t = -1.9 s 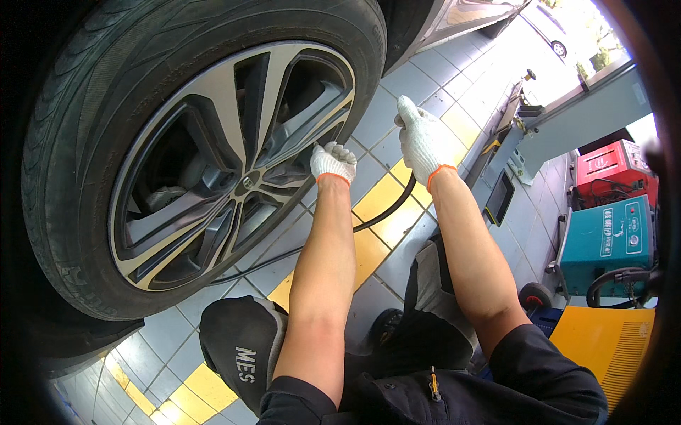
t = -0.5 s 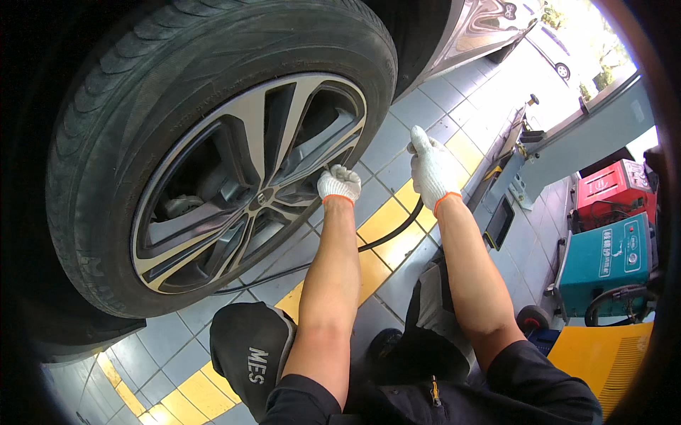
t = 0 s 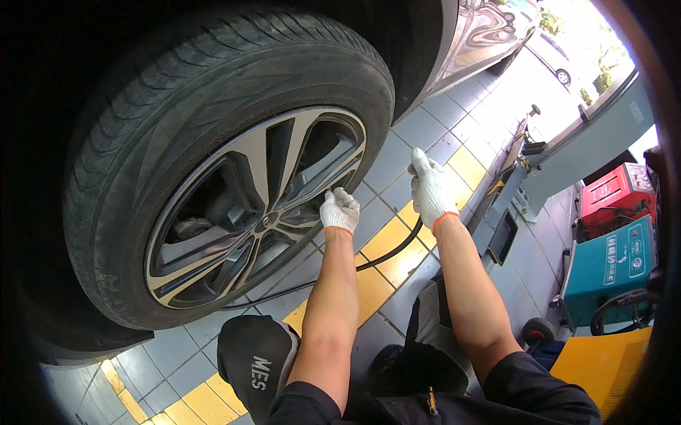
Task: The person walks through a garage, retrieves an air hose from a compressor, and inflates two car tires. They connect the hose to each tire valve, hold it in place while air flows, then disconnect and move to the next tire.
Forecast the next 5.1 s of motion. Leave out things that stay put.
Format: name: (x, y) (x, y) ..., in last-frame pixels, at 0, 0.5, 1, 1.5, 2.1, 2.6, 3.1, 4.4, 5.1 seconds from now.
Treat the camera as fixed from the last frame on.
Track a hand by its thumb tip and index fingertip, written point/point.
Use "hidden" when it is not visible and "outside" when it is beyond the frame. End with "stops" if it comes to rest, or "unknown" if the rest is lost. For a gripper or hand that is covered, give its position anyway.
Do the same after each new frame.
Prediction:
black air hose with brass chuck: (398, 249) (392, 248) (288, 352) hidden hidden hidden hidden (130, 11) (176, 18)
left hand: (324, 189)/(336, 191) (326, 189)/(340, 198) (374, 286)/(391, 330) unknown
right hand: (415, 149)/(413, 170) (407, 153)/(402, 173) (383, 254)/(377, 269) (102, 402)/outside unknown

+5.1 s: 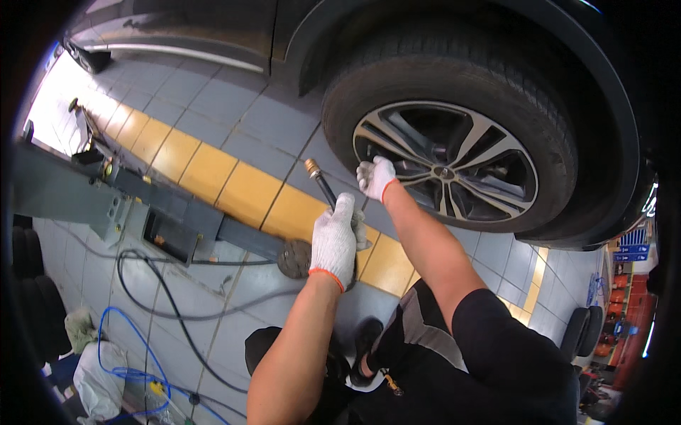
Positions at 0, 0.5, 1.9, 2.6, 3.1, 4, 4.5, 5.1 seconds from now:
black air hose with brass chuck: (326, 190) (333, 152) (349, 161) (313, 287) (308, 164) (332, 160) (335, 155) (355, 192)
left hand: (345, 194)/(355, 215) (350, 159)/(352, 179) (365, 174)/(363, 194) (341, 167)/(329, 194) (328, 183)/(324, 206) (348, 177)/(340, 200) (358, 180)/(348, 198) (359, 208)/(338, 209)
right hand: (374, 159)/(363, 163) (366, 145)/(361, 156) (365, 145)/(364, 138) (350, 152)/(351, 149) (361, 144)/(359, 138) (371, 147)/(369, 138) (344, 162)/(341, 160) (372, 148)/(352, 160)

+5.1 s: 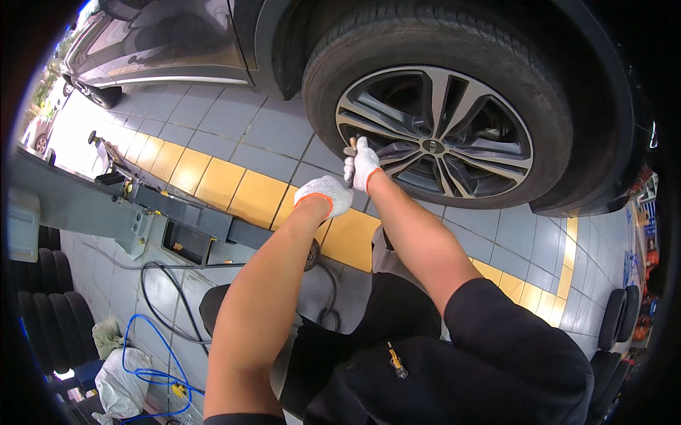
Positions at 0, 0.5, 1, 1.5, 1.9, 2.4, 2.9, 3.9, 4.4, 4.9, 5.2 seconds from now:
black air hose with brass chuck: (349, 181) (339, 198) (205, 267) (193, 272) (217, 270) (205, 273) (204, 274) (324, 200) stops
left hand: (348, 192)/(331, 197) (332, 193)/(314, 198) (318, 197)/(316, 195) (312, 208)/(309, 197) (321, 228)/(316, 220) (321, 232)/(315, 222) (313, 233)/(305, 231) (311, 241)/(284, 235) (310, 246)/(285, 233) stops
right hand: (364, 138)/(346, 152) (360, 143)/(352, 150) (370, 137)/(363, 146) (369, 132)/(361, 138) (368, 131)/(360, 141) (367, 130)/(358, 140) (364, 130)/(358, 140) (359, 139)/(347, 144) (355, 140)/(346, 151) stops

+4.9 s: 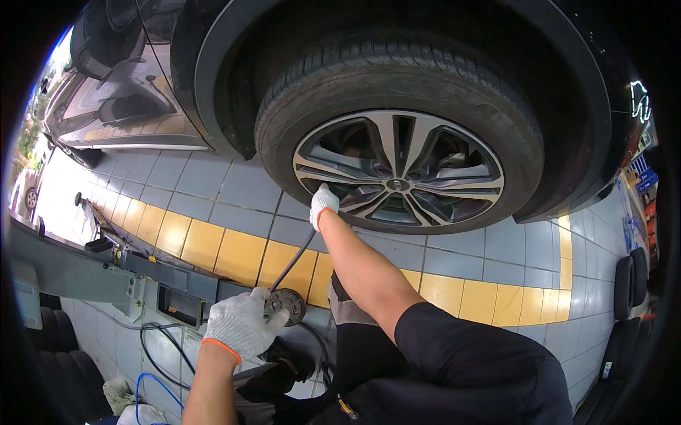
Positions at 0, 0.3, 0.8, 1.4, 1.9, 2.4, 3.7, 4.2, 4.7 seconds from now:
left hand: (284, 315)/(260, 300) (286, 314)/(261, 298) (288, 313)/(266, 300) (292, 314)/(268, 300) (292, 315)/(269, 301) (294, 316)/(270, 299) (298, 318)/(273, 301) stops

